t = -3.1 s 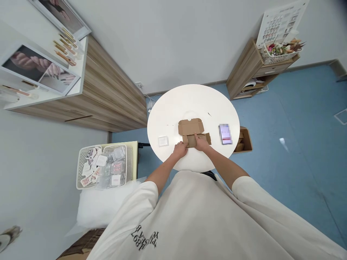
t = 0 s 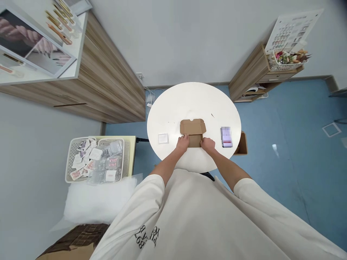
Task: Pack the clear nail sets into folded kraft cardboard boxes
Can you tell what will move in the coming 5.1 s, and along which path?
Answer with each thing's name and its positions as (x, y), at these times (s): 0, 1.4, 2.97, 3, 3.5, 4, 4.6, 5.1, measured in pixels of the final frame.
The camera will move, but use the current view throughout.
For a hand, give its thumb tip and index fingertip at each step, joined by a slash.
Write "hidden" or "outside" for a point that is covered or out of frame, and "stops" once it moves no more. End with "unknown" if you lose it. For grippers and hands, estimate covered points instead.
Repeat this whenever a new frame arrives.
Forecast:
clear plastic nail case: (163, 138) (163, 138) (196, 141) (196, 141) (195, 141) (193, 140) (193, 140) hidden
left hand: (185, 147)/(189, 136) (166, 139)/(163, 135) (194, 142)/(196, 140) (194, 143)/(196, 141) (190, 142)/(193, 139) unknown
right hand: (203, 141)/(203, 143) (198, 147)/(197, 135) (198, 147)/(198, 136) (198, 147)/(198, 136) (200, 144)/(201, 135) (207, 129)/(206, 127) (214, 125)/(205, 126) (202, 138)/(201, 135)

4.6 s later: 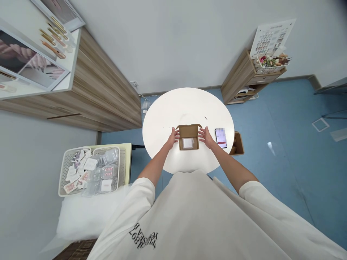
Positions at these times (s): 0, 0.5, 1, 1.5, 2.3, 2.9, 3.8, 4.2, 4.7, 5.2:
kraft cardboard box: (189, 136) (187, 139) (188, 140) (188, 139) (189, 137) (189, 137) (189, 137) (189, 144) (190, 143) (194, 140)
left hand: (173, 128)/(180, 131) (181, 142)/(181, 140) (179, 151)/(181, 144) (181, 144)/(178, 135) (178, 139)/(180, 135) (179, 142)/(180, 134) (179, 142)/(178, 135) (180, 152)/(181, 147) (179, 155)/(182, 149) (192, 154)/(192, 146)
right hand: (207, 127)/(199, 129) (196, 140)/(196, 137) (197, 149)/(196, 143) (198, 142)/(197, 135) (198, 139)/(197, 132) (198, 140)/(197, 132) (196, 140)/(198, 132) (198, 149)/(197, 146) (197, 153)/(195, 148) (208, 153)/(206, 147)

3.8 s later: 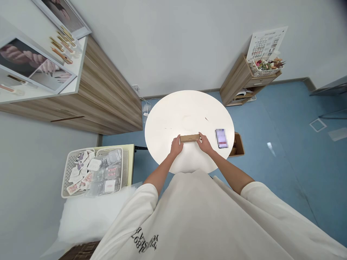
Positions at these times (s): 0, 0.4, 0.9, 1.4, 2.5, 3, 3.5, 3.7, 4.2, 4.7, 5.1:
kraft cardboard box: (190, 138) (190, 145) (191, 145) (194, 141) (238, 145) (234, 140) (234, 140) (234, 140) (234, 140) hidden hidden
left hand: (181, 142)/(180, 135) (182, 152)/(183, 147) (181, 155)/(184, 149) (194, 153)/(194, 146) (263, 159)/(261, 150) (256, 156)/(255, 148) (251, 156)/(249, 148) (244, 156)/(242, 147) (213, 161)/(210, 152) (167, 183)/(162, 174) (144, 193)/(140, 185)
right hand: (198, 140)/(199, 132) (199, 148)/(198, 146) (198, 153)/(197, 148) (209, 152)/(207, 147) (278, 158)/(277, 152) (271, 156)/(269, 152) (258, 154)/(254, 150) (250, 153)/(246, 148) (222, 153)/(218, 148) (176, 171)/(173, 166) (152, 179)/(149, 175)

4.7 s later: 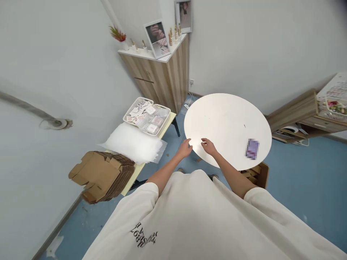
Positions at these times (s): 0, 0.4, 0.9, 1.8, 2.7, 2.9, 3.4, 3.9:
clear plastic nail case: hidden hidden hidden (162, 114) (161, 113) (167, 111) (205, 131) (223, 145)
left hand: (193, 146)/(192, 139) (174, 144)/(173, 138) (172, 136)/(171, 131) (159, 118)/(161, 114) (157, 118)/(160, 111) (163, 116)/(165, 109) (200, 134)/(204, 128) (221, 149)/(222, 144)
right hand: (203, 143)/(201, 140) (183, 138)/(181, 135) (180, 132)/(178, 128) (163, 117)/(162, 112) (162, 115)/(163, 111) (169, 116)/(171, 111) (207, 137)/(207, 132) (226, 150)/(224, 146)

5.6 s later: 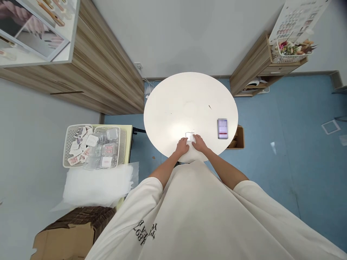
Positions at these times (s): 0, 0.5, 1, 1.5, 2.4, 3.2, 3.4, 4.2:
clear plastic nail case: (190, 137) (190, 137) (191, 135) (191, 134) (192, 134) (190, 134) (191, 134) (189, 130)
left hand: (187, 146)/(188, 139) (187, 145)/(188, 138) (187, 138)/(188, 134) (188, 134)/(188, 133) (189, 134)/(189, 134) (187, 141)/(185, 135) (187, 143)/(186, 137) (184, 139)/(183, 134)
right hand: (193, 143)/(193, 136) (195, 143)/(194, 137) (196, 137)/(195, 134) (196, 133)/(194, 133) (198, 135)/(196, 137) (198, 136)/(197, 130) (198, 140)/(195, 137) (195, 137)/(193, 133)

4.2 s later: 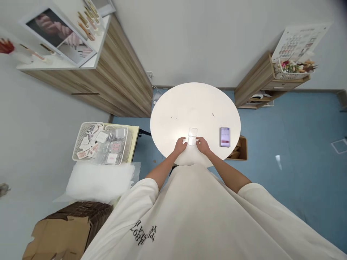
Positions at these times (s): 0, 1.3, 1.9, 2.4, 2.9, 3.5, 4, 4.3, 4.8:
card of pink press-on nails: hidden hidden (92, 150) (87, 149) (110, 131) (178, 136) (193, 140) stops
left hand: (186, 143)/(186, 138) (87, 152)/(88, 147) (88, 152)/(86, 149) (83, 151)/(81, 150) (104, 133)/(104, 131) (175, 134)/(176, 132) (188, 142)/(188, 138) stops
right hand: (198, 142)/(196, 139) (100, 150)/(98, 149) (99, 148)/(98, 147) (99, 150)/(98, 149) (118, 137)/(120, 134) (182, 136)/(183, 137) (197, 142)/(197, 142) stops

